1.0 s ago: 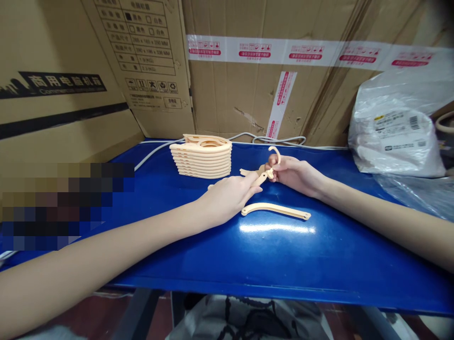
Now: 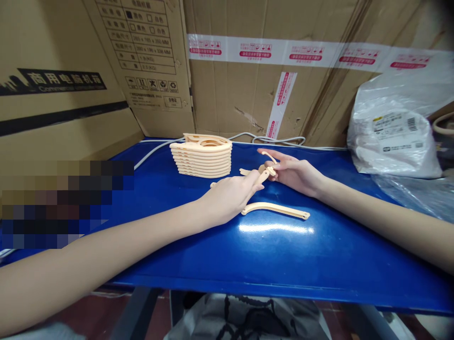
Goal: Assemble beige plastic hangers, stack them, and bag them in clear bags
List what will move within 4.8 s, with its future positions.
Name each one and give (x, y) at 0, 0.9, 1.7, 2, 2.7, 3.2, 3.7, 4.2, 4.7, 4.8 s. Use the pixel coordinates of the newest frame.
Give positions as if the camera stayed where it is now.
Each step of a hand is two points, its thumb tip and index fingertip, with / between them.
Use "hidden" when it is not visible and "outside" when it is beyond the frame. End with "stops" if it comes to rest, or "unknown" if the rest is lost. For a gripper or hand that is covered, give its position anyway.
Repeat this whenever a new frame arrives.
beige plastic hanger hook: (272, 159) (274, 159) (273, 160) (273, 161) (262, 161) (258, 161) (253, 156) (254, 156) (257, 164) (258, 166)
beige plastic hanger arm: (258, 183) (250, 186) (249, 187) (248, 187) (231, 201) (230, 199) stops
beige plastic hanger arm: (275, 208) (275, 208) (275, 208) (275, 208) (278, 207) (271, 195) (279, 185) (272, 188) stops
left hand: (261, 186)/(262, 178) (256, 187)/(258, 175) (256, 190)/(251, 180) (254, 189)/(249, 183) (261, 187)/(264, 187) (259, 186)/(263, 187) (258, 179)/(261, 183) (259, 177)/(260, 181) (259, 180)/(262, 182) (258, 181)/(262, 182)
right hand: (273, 169)/(257, 151) (269, 174)/(261, 153) (266, 175)/(260, 155) (264, 177)/(257, 155) (267, 213)/(270, 204) (276, 197)/(274, 197) (268, 176)/(280, 198) (261, 179)/(285, 195) (262, 177)/(280, 192) (263, 177)/(280, 191)

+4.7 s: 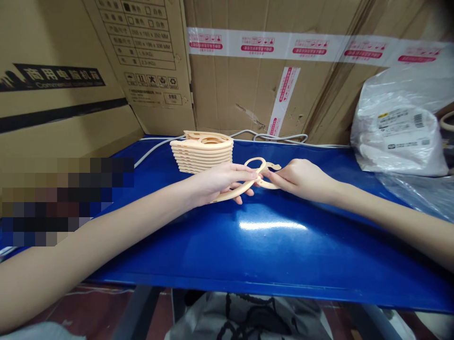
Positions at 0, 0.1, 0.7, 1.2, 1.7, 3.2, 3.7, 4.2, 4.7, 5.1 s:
beige plastic hanger hook: (260, 161) (260, 164) (258, 158) (259, 158) (263, 162) (272, 148) (271, 156) (268, 168) stops
beige plastic hanger arm: (230, 195) (230, 195) (229, 197) (229, 198) (234, 197) (267, 189) (271, 185) (273, 186) (274, 190) (275, 190)
beige plastic hanger arm: (272, 186) (271, 186) (269, 188) (270, 192) (272, 193) (273, 142) (269, 149) (264, 159) (264, 164) (265, 165)
small curved beige hanger end clip: (270, 165) (270, 165) (270, 165) (270, 165) (270, 165) (270, 165) (270, 165) (261, 172) (260, 178) (257, 186)
small curved beige hanger end clip: hidden hidden hidden hidden hidden (256, 172) (256, 175) (257, 177) (257, 180) (249, 188)
left hand: (262, 178)/(265, 180) (261, 179)/(264, 180) (260, 182)/(260, 185) (260, 183)/(260, 184) (259, 185)/(261, 189) (266, 199)/(257, 199) (264, 188)/(256, 186) (262, 191)/(261, 181) (260, 194)/(246, 194) (257, 187)/(240, 190)
right hand: (265, 175)/(282, 191) (266, 175)/(283, 190) (264, 175)/(286, 193) (266, 180)/(289, 194) (265, 181)/(289, 198) (283, 160)/(280, 161) (279, 163)/(275, 165) (274, 168)/(270, 171) stops

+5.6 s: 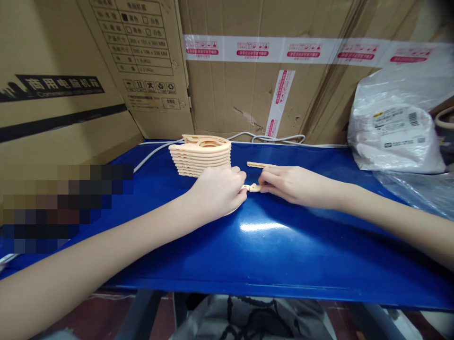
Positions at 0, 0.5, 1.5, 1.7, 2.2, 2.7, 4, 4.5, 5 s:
beige plastic hanger hook: (268, 168) (270, 164) (270, 163) (270, 163) (272, 160) (271, 161) (278, 150) (274, 154) (271, 163)
beige plastic hanger arm: (260, 188) (262, 184) (265, 177) (264, 176) (264, 178) (262, 179) stops
beige plastic hanger arm: (263, 165) (271, 157) (271, 160) (271, 159) (272, 157) (271, 155) (278, 142) (275, 149) (272, 157)
small curved beige hanger end clip: (248, 188) (241, 180) (246, 176) (243, 182) (242, 177) hidden (246, 178) (248, 181) (249, 183)
small curved beige hanger end clip: (236, 201) (222, 215) (248, 188) (246, 190) (241, 195) stops
left hand: (242, 188)/(235, 190) (244, 185)/(238, 186) (252, 181)/(250, 164) (254, 183)/(248, 177) (251, 178)/(244, 178) (250, 175)/(242, 190) (258, 186)/(238, 189) (251, 186)/(237, 183) (248, 186)/(235, 182)
right hand: (261, 190)/(262, 191) (259, 187)/(260, 181) (260, 182)/(268, 185) (261, 182)/(267, 184) (261, 182)/(266, 185) (261, 185)/(263, 185) (263, 187)/(260, 186) (261, 188)/(260, 185) (260, 187)/(265, 189)

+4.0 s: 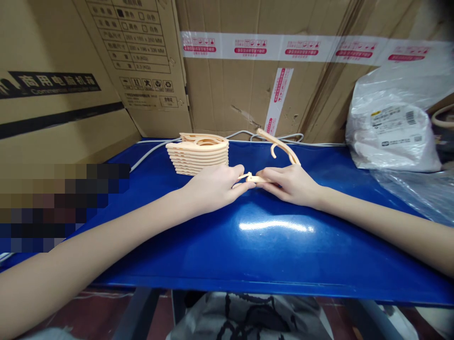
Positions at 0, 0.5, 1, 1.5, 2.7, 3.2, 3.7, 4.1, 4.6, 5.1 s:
beige plastic hanger hook: (275, 148) (272, 153) (269, 161) (268, 162) stops
beige plastic hanger arm: (275, 141) (272, 147) (269, 156) stops
small curved beige hanger end clip: (243, 177) (246, 179) (247, 181) (246, 180) (243, 183) (242, 185) stops
left hand: (255, 184)/(236, 187) (249, 185)/(234, 182) (245, 185)/(233, 181) (247, 185)/(234, 182) (245, 185)/(232, 183) (244, 185)/(232, 186) (244, 186)/(231, 187) stops

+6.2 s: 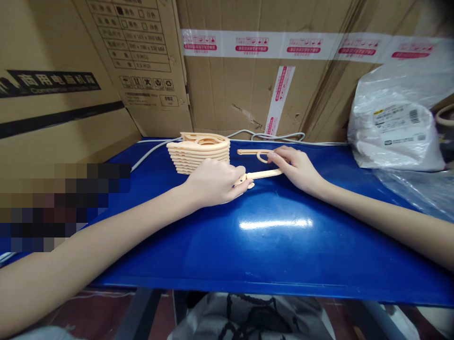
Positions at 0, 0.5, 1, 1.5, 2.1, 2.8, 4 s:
beige plastic hanger arm: (267, 174) (274, 190) (271, 191) (268, 193) (268, 190) (272, 190) (271, 206)
beige plastic hanger arm: (260, 151) (258, 150) (262, 149) (265, 149) (265, 148) (264, 154) (265, 178)
small curved beige hanger end clip: (240, 179) (250, 199) (255, 179) (263, 183) (266, 185) (271, 186) hidden
left hand: (250, 181)/(233, 182) (250, 207)/(243, 202) (255, 199)/(256, 199) (250, 192)/(257, 193) (260, 206)/(254, 198) (253, 198)/(256, 196) (266, 210)/(265, 206)
right hand: (268, 155)/(267, 165) (274, 162)/(264, 164) (272, 163)/(264, 163) (270, 161)/(265, 161) (271, 158)/(264, 161) (277, 163)/(269, 168) (273, 183)/(269, 192)

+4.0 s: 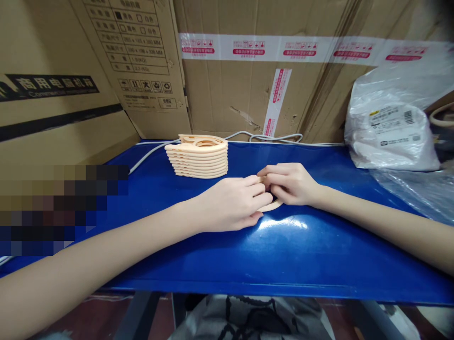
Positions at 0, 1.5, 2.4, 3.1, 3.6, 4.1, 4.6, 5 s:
beige plastic hanger arm: (268, 207) (253, 175) (264, 200) (268, 203) (259, 209) (252, 208) (245, 208) (237, 195)
beige plastic hanger arm: (262, 179) (254, 151) (264, 180) (270, 188) (271, 193) (266, 191) (262, 192) (256, 197)
small curved beige hanger end clip: (247, 187) (247, 187) (270, 166) (287, 172) (282, 170) (279, 172) (274, 160) (273, 160)
left hand: (263, 211)/(263, 207) (256, 178)/(247, 173) (260, 205)/(253, 199) (255, 205)/(255, 206) (251, 195)/(254, 198) (237, 189)/(249, 195) (233, 189)/(245, 193) (234, 190)/(246, 185)
right hand: (270, 184)/(266, 193) (255, 193)/(250, 185) (271, 150)/(271, 157) (264, 156)/(270, 161) (267, 153)/(259, 163) (265, 156)/(253, 163) (264, 156)/(255, 166) (263, 158)/(256, 170)

